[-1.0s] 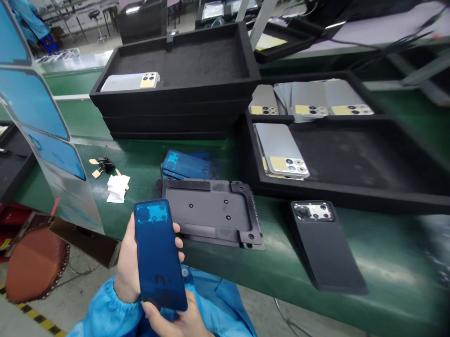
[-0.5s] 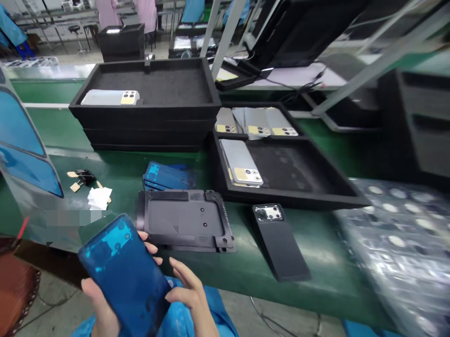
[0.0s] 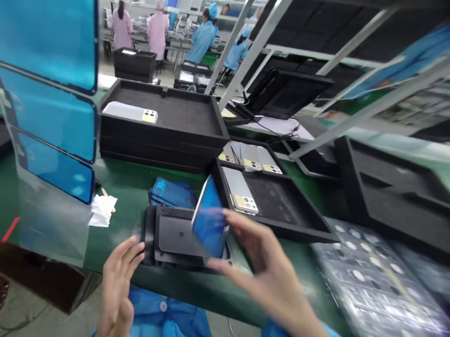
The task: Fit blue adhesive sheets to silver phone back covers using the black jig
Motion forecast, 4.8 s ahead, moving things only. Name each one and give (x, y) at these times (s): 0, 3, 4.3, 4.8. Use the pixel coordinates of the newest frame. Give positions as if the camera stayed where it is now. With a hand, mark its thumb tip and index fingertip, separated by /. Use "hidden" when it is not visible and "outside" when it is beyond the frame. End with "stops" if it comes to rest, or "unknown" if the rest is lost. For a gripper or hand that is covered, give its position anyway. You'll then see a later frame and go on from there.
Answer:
phone back cover with blue adhesive sheet: (210, 217) (194, 230) (209, 229) (209, 229)
right hand: (212, 251)/(224, 219) (219, 237)/(226, 213) unknown

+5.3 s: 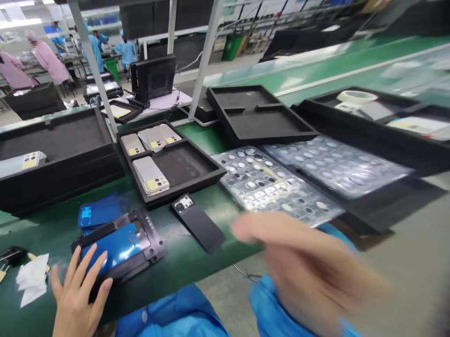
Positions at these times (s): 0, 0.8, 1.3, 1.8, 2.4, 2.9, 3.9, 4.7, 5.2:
silver phone back cover with black inner side: (198, 223) (198, 223) (163, 279) (148, 319) (142, 328) (144, 330) outside (141, 336) outside
left hand: (100, 277)/(106, 254) (114, 276)/(112, 250) (136, 284)/(101, 254) (124, 292)/(110, 263) (109, 292)/(106, 274) (110, 296)/(103, 281) (104, 307)/(107, 306) (113, 305)/(123, 298) (103, 308)/(113, 314)

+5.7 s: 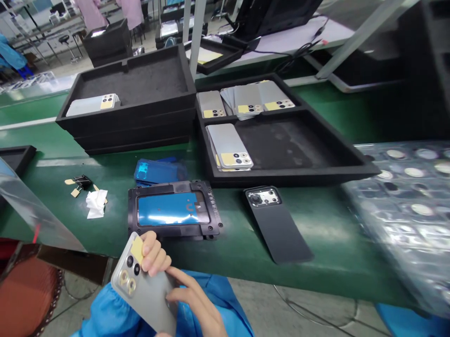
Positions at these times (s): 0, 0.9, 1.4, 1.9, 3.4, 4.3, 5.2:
silver phone back cover with black inner side: (148, 289) (176, 282) (191, 290) (187, 287) (185, 301) stops
left hand: (140, 251)/(143, 253) (162, 248)/(160, 247) (181, 263)/(183, 263) (178, 261)/(181, 270) (179, 262)/(171, 276) (178, 272)/(176, 280) (177, 270)/(173, 281)
right hand: (156, 332)/(169, 303) (198, 291)/(180, 274) (194, 255)/(193, 261) (185, 262)/(192, 261) (189, 259)/(193, 244) (189, 260)/(188, 248) (189, 260)/(188, 251)

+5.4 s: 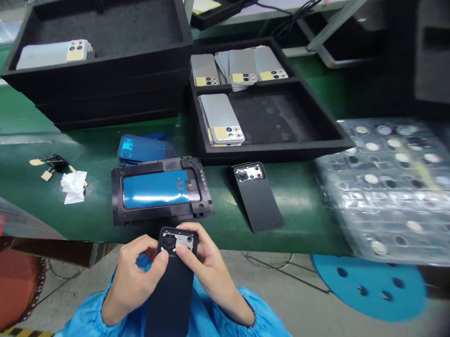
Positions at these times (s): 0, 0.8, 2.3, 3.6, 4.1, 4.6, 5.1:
silver phone back cover with black inner side: (172, 284) (172, 275) (177, 269) (148, 284) (151, 284) (148, 282) (162, 269)
right hand: (177, 244)/(176, 233) (176, 244)/(176, 234) (172, 255)/(173, 269) (169, 253)/(163, 234) (167, 251)/(162, 237) (170, 255)/(158, 232) (178, 248)/(170, 226)

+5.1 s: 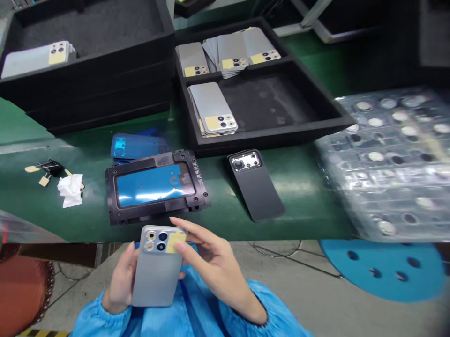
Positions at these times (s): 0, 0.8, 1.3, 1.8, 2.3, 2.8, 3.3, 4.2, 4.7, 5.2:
silver phone back cover with black inner side: (158, 266) (157, 265) (156, 270) (159, 272) (160, 276) (170, 286) (171, 287) (157, 294) (163, 292) (162, 291)
left hand: (141, 246)/(170, 258) (156, 247)/(162, 257) (151, 239)/(153, 247) (164, 242)/(160, 251) (159, 241)/(159, 251) (156, 248)/(163, 249) (163, 250)/(169, 252) (156, 252)/(157, 254) (166, 256)/(165, 273) (164, 254)/(165, 269)
right hand: (173, 244)/(164, 223) (176, 238)/(167, 230) (181, 246)/(178, 245) (184, 238)/(180, 233) (186, 254)/(180, 255) (195, 263)/(180, 251) (189, 262)/(184, 258) (184, 270)/(179, 265) (186, 255)/(179, 262) (182, 250)/(175, 253)

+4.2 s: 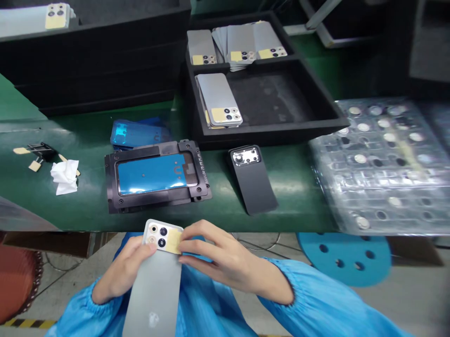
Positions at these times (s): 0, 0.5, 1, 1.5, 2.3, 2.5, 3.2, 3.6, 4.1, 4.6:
left hand: (156, 240)/(155, 243) (167, 244)/(163, 261) (165, 242)/(163, 257) (167, 247)/(163, 265) (166, 241)/(162, 250) (165, 242)/(160, 246) (161, 241)/(155, 241) (162, 243)/(157, 240) (162, 241)/(157, 240) (161, 245)/(151, 248)
right hand: (186, 257)/(180, 253) (186, 243)/(180, 250) (183, 238)/(176, 241) (179, 249)/(178, 253) (175, 229)/(176, 236) (171, 230)/(171, 236) (168, 228)/(167, 233) (167, 227)/(165, 232) (169, 225)/(166, 228) (169, 220)/(171, 227)

